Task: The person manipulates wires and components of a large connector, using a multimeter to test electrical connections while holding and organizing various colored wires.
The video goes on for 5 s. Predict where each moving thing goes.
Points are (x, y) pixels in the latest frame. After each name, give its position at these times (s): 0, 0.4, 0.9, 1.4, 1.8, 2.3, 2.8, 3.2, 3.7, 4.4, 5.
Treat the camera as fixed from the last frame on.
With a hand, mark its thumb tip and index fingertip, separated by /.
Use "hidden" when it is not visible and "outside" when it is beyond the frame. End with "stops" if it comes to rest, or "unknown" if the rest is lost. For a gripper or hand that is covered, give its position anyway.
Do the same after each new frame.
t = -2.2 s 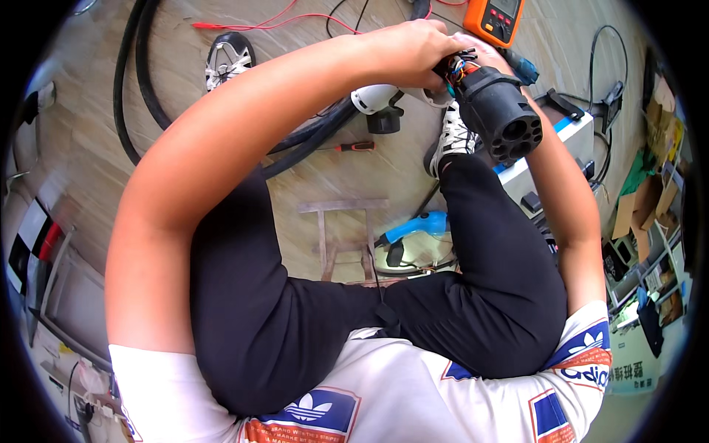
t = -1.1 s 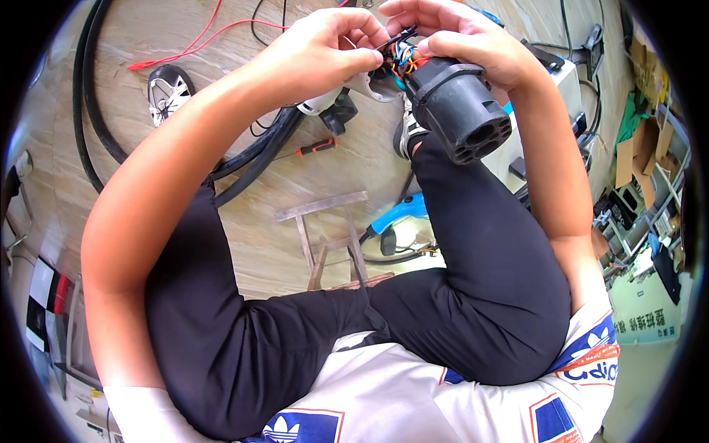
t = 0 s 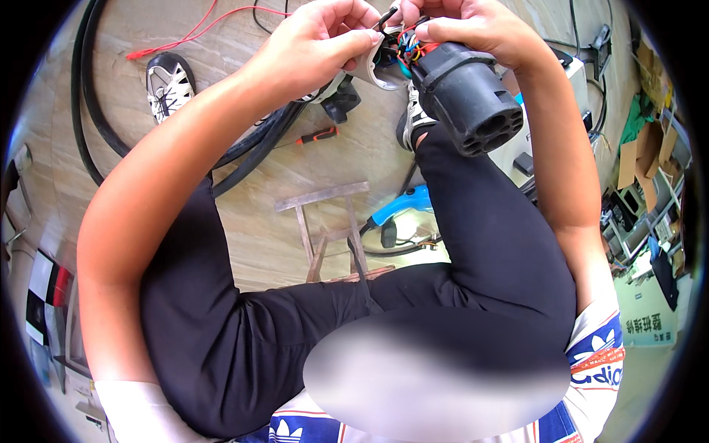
black alligator clip test lead: hidden hidden hidden hidden hidden hidden hidden (298, 89) (309, 54) (322, 34) (336, 14)
thin metal pin: hidden hidden hidden hidden hidden (386, 41) (377, 32) hidden hidden (393, 0) outside
left hand: (380, 39)/(380, 34) (396, 43)/(390, 43) (395, 40)/(391, 37) (400, 37)/(389, 39) (407, 43)/(393, 48) (408, 59)/(398, 50) (368, 42)/(379, 46) (356, 18)/(359, 32) (335, 19)/(340, 38) (380, 6)/(372, 18) (347, 46)/(347, 30)
right hand: (422, 37)/(411, 26) (425, 41)/(432, 39) (416, 34)/(426, 36) (420, 28)/(408, 25) (418, 25)/(412, 28) (418, 27)/(409, 25) (427, 26)/(421, 30) (430, 23)/(423, 22) (430, 22)/(427, 23) (412, 21)/(394, 7) (397, 4)/(386, 14)

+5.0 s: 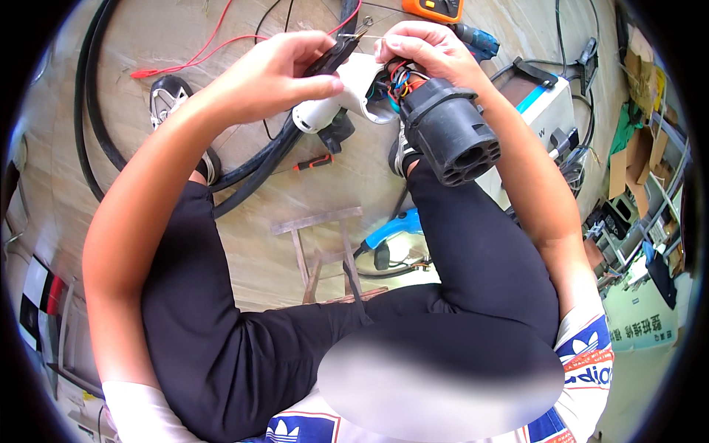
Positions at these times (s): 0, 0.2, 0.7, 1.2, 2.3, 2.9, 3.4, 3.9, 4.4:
black alligator clip test lead: (336, 55) (306, 15) hidden hidden (248, 65) stops
thin metal pin: (363, 37) (368, 54) (368, 50) (369, 47) (366, 79) (366, 78) (367, 74) (372, 70) (377, 67)
left hand: (344, 84)/(345, 66) (311, 40)/(310, 34) (279, 46)/(268, 25) (347, 56)/(346, 48) (350, 98)/(343, 93) (355, 98)/(348, 94) (348, 91)/(347, 89) (358, 81)/(357, 76) (361, 80)/(359, 76)
right hand: (390, 42)/(381, 52) (393, 42)/(384, 53) (386, 49)/(374, 56) (393, 47)/(379, 51) (411, 43)/(412, 48) (411, 44)/(413, 48) (411, 43)/(410, 50) stops

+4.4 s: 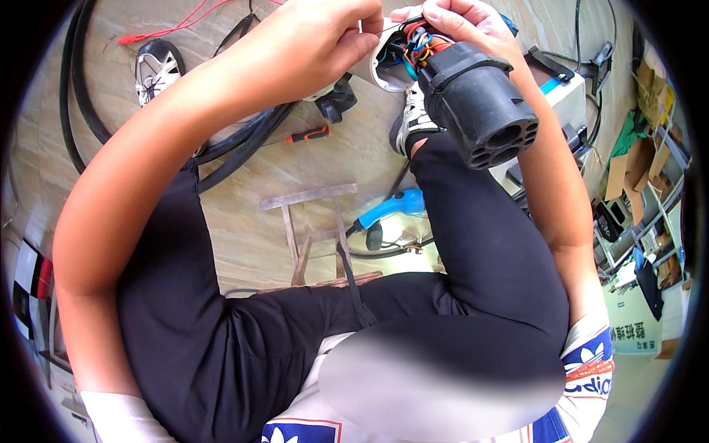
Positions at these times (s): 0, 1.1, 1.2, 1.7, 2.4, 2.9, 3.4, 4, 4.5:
large black and white charging connector with colored wires: (454, 75) (448, 70) (448, 70) (447, 71) (443, 69) (443, 66) (447, 72) (443, 70) (441, 71)
left hand: (371, 40)/(368, 35) (359, 37)/(379, 23) (358, 36)/(378, 22) (356, 40)/(367, 35) (356, 34)/(369, 19) (357, 26)/(355, 33) (363, 28)/(368, 31) stops
right hand: (429, 10)/(425, 17) (420, 7)/(407, 14) (421, 8)/(408, 15) (423, 7)/(415, 16) (420, 7)/(409, 16) (416, 12)/(400, 15) (420, 14)/(409, 19) (411, 9)/(408, 20) (409, 9)/(403, 20)

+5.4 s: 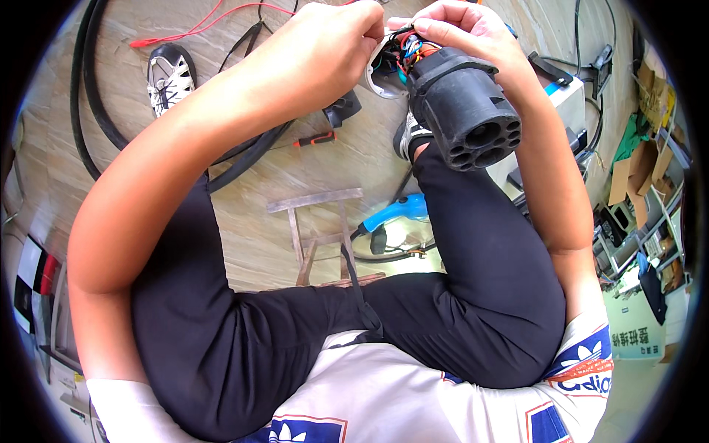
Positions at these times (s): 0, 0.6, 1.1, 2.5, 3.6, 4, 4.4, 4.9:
large black and white charging connector with colored wires: (443, 80) (443, 81) (442, 79) (446, 88) (442, 87) (443, 86) (442, 88) (440, 102)
black alligator clip test lead: (254, 31) (254, 31) (254, 31) (254, 34) (340, 60) (345, 59) (333, 52) (304, 16)
left hand: (379, 42)/(373, 38) (373, 51)/(372, 49) (375, 50)/(380, 42) (253, 51)/(235, 32) (329, 92)/(326, 65) (333, 87)/(331, 63) (330, 67)/(330, 32) (259, 28)/(250, 17)
right hand: (419, 21)/(411, 28) (420, 25)/(413, 33) (421, 22)/(413, 28) (423, 32)/(420, 32) (431, 37)/(433, 40) (430, 37)/(434, 40) (433, 41)/(432, 36) (406, 42)/(401, 32)

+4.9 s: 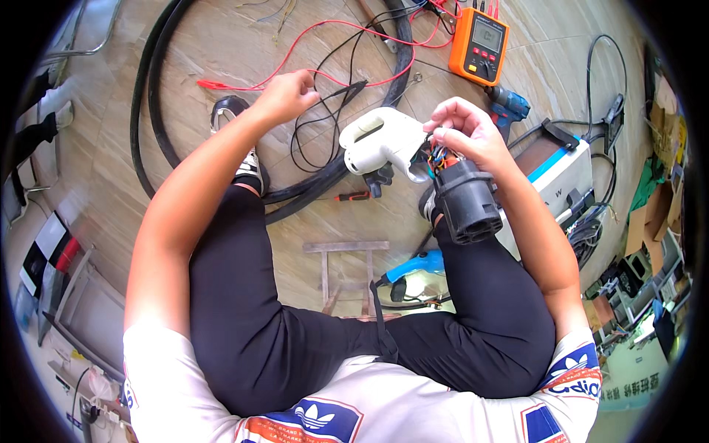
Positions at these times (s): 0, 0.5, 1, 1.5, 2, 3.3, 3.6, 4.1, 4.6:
black alligator clip test lead: (353, 91) (351, 91) (383, 156) (388, 155) (374, 141) (359, 130) stops
red alligator clip test lead: (211, 84) (211, 84) (211, 84) (211, 84) (211, 84) (210, 41) (220, 33) (223, 22) (225, 23)
left hand: (317, 97)/(309, 84) (341, 114)/(335, 95) (366, 173)/(367, 154) (376, 184)/(371, 161) (351, 139)/(349, 112) (214, 47)/(218, 52) (220, 44)/(211, 38) (214, 33)/(215, 26) (212, 32)/(214, 30)
right hand: (432, 132)/(429, 122) (431, 142)/(428, 139) (439, 142)/(439, 140) (439, 141)/(440, 138) (437, 145)/(431, 136) (437, 153)/(429, 139) stops

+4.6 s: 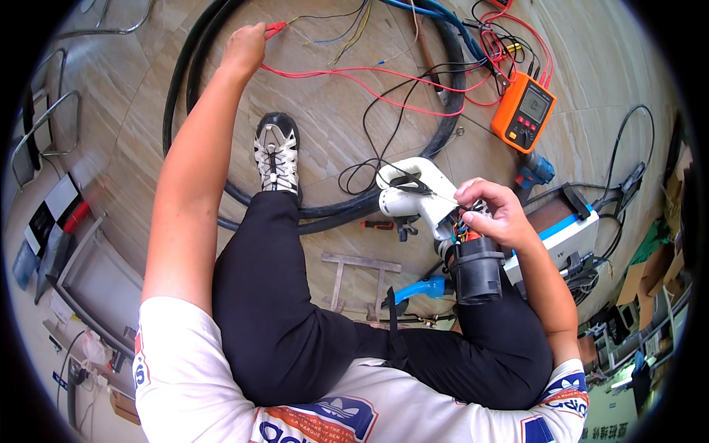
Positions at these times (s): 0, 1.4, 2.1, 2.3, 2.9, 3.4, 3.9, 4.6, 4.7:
large black and white charging connector with colored wires: (471, 246) (459, 247) (457, 248) (457, 249) (473, 246) (481, 238) stops
black alligator clip test lead: (407, 183) hidden (432, 194) (430, 195) (423, 192) hidden hidden (414, 203) (415, 203)
red alligator clip test lead: (275, 29) (284, 53) stops
left hand: (260, 35)/(261, 32) (463, 133)/(496, 128) (496, 130)/(477, 116) (496, 127)/(478, 113) (429, 205)/(438, 188) (429, 211)/(431, 202) (429, 210)/(429, 198) (407, 218)/(413, 197) (407, 218)/(413, 198)
right hand: (466, 218)/(462, 202) (454, 225)/(448, 205) (453, 224)/(448, 202) (453, 224)/(448, 203) (465, 218)/(461, 201) (472, 213)/(467, 199) (473, 203)/(470, 202) (480, 205)/(469, 198) (483, 204)/(468, 198)

